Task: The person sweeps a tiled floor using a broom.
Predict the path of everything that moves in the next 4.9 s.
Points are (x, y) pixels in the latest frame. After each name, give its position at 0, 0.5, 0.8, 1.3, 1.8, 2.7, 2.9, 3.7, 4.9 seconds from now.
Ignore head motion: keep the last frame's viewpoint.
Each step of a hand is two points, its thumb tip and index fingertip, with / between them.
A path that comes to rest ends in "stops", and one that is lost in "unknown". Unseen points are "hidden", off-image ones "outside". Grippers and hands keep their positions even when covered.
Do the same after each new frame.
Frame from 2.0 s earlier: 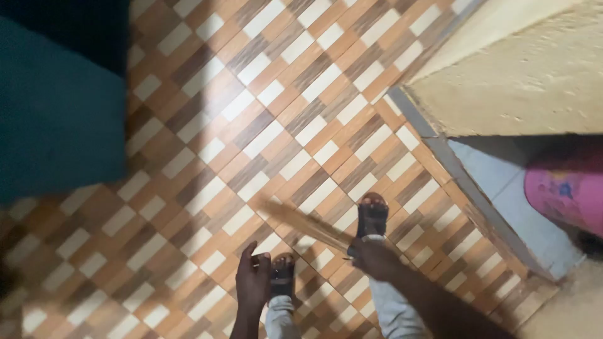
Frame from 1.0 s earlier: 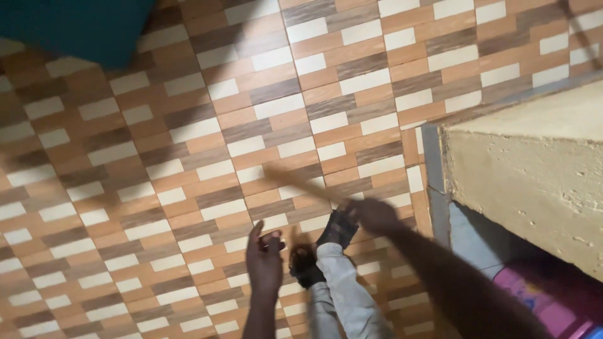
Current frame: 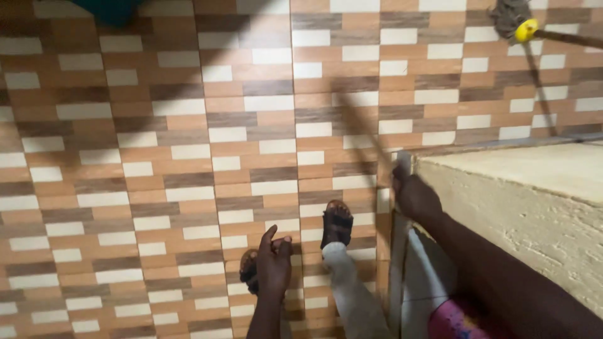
short straw hand broom: (367, 135) (486, 57) (274, 177) (380, 78) (234, 151) (299, 104) (329, 76) (253, 134) (234, 100)
left hand: (289, 238)/(276, 227) (272, 228)/(259, 218) (261, 233)/(251, 222) (249, 229)/(241, 221) (241, 226)/(231, 216) (243, 225)/(237, 217) (256, 207)/(247, 199) (266, 181)/(263, 181) (243, 155)/(225, 133)
right hand: (395, 183)/(397, 170) (461, 113)/(462, 116) (320, 209)/(317, 198) (383, 140)/(387, 132) (278, 179)/(270, 167) (306, 152)/(310, 136) (341, 137)/(341, 137) (342, 161)/(342, 157) (309, 167)/(311, 169)

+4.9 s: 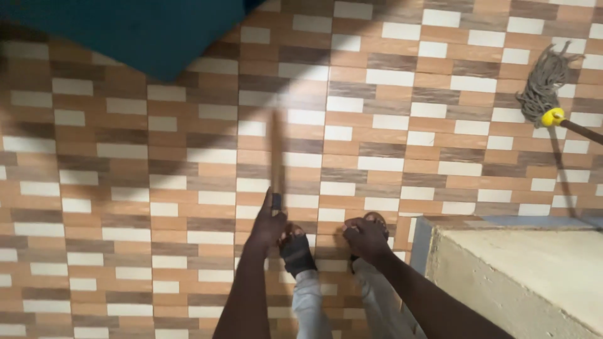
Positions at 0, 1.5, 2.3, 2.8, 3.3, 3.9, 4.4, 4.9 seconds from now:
short straw hand broom: (277, 158) (286, 214) (382, 180) (317, 211) (323, 178) (278, 168) (174, 146) (256, 133)
left hand: (281, 211)/(264, 187) (288, 264)/(284, 256) (306, 237)/(303, 226) (304, 236)/(290, 223) (302, 237)/(290, 224) (307, 225)/(295, 221) (223, 179)/(227, 176) (297, 189)/(276, 168)
right hand: (344, 230)/(344, 231) (330, 236)/(320, 220) (423, 211)/(425, 197) (371, 231)/(360, 219) (370, 222)/(364, 218) (327, 231)/(322, 217) (339, 215)/(337, 208) (333, 202)/(327, 200)

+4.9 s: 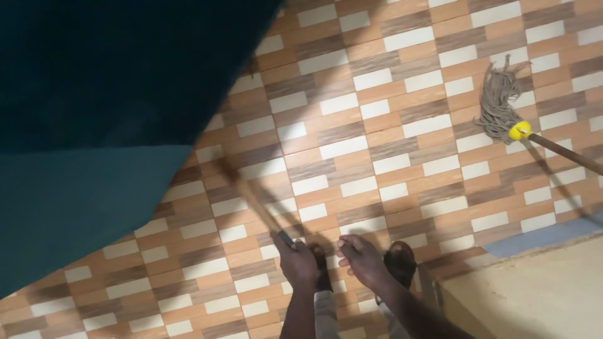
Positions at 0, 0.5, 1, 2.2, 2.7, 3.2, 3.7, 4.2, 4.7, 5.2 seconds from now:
short straw hand broom: (253, 201) (303, 198) (420, 115) (438, 142) (361, 224) (314, 125) (320, 180) (391, 247) (352, 235) (348, 157)
left hand: (302, 240)/(279, 225) (369, 302)/(353, 271) (305, 274)/(300, 266) (310, 264)/(310, 255) (319, 267)/(311, 259) (286, 173)/(269, 174) (292, 209)/(279, 210) (355, 269)/(358, 257) (309, 241)/(315, 229) (303, 189)/(310, 169)
right hand: (341, 243)/(339, 240) (340, 258)/(342, 245) (432, 183)/(436, 174) (445, 207)/(456, 200) (319, 294)/(317, 280) (369, 275)/(366, 270) (379, 274)/(371, 271) (379, 274)/(374, 269) (378, 270)/(373, 266) (384, 267)/(375, 265)

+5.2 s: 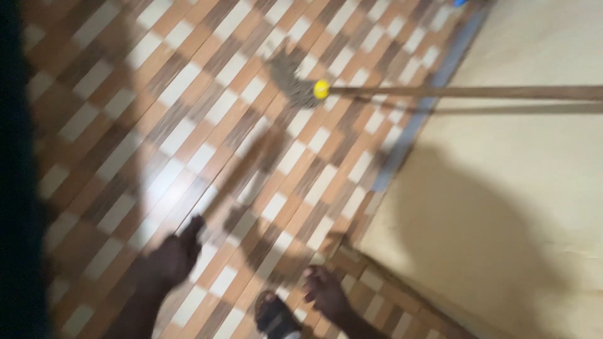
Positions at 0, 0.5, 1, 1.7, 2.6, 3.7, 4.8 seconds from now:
short straw hand broom: (234, 179) (206, 197) (273, 228) (324, 87) (193, 237) (357, 91) outside
left hand: (199, 230)/(200, 207) (210, 249)/(204, 239) (281, 316)/(254, 296) (258, 283)/(253, 275) (212, 264)/(210, 264) (228, 286)/(225, 280) outside
right hand: (306, 265)/(304, 265) (306, 260)/(304, 262) (280, 302)/(282, 302) (363, 138)/(361, 135) (245, 248)/(239, 244) (349, 154)/(353, 147) (236, 287)/(243, 278)

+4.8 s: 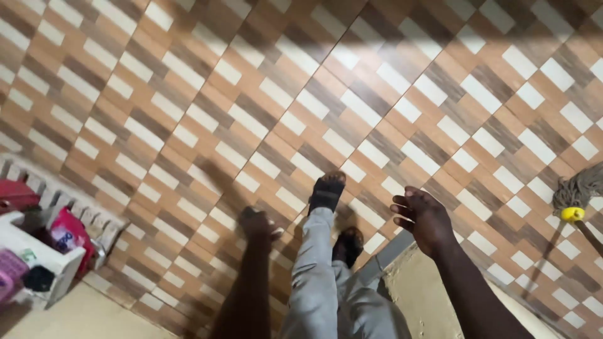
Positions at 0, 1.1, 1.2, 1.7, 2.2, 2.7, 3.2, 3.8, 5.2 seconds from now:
short straw hand broom: (228, 191) (190, 289) (219, 260) (162, 286) (244, 261) (394, 203) (263, 251) (277, 260) (270, 231)
left hand: (265, 212)/(258, 213) (220, 293)/(223, 297) (240, 288)/(239, 285) (191, 290)/(196, 292) (287, 304)/(289, 295) (226, 300)/(231, 295) (264, 282)/(266, 275) (257, 285)/(259, 278) (260, 274)/(263, 268)
right hand: (407, 200)/(403, 198) (272, 263)/(277, 255) (265, 262)/(272, 254) (272, 262)/(278, 258) (264, 302)/(273, 294) (368, 259)/(376, 248) (294, 277)/(300, 269) (317, 278)/(320, 272) (308, 258)/(310, 247)

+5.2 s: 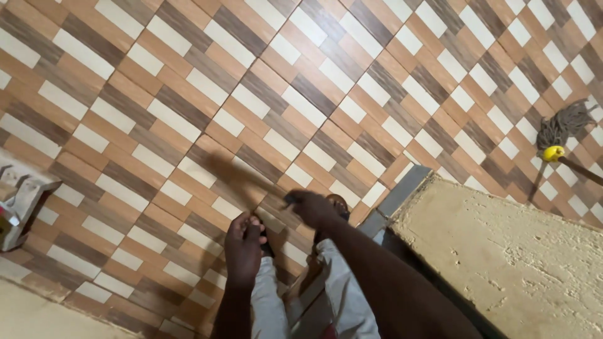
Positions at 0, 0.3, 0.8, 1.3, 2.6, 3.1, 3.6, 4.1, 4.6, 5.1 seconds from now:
short straw hand broom: (251, 179) (388, 126) (345, 169) (303, 152) (139, 192) (195, 164) (197, 151) (52, 146) outside (63, 84)
left hand: (256, 220)/(256, 215) (239, 226)/(240, 220) (239, 222)/(239, 215) (250, 216)/(246, 209) (154, 251)/(129, 235) (180, 224)/(160, 203) (197, 206)/(183, 190) (133, 166)/(126, 160) (53, 148)/(40, 148) (102, 144)/(79, 127)
right hand: (298, 206)/(297, 195) (360, 179)/(360, 175) (386, 205)/(385, 197) (333, 204)/(334, 191) (243, 209)/(246, 201) (237, 187)/(241, 187) (260, 181)/(260, 182) (243, 121)/(244, 123) (159, 129)/(167, 133) (174, 123)/(182, 127)

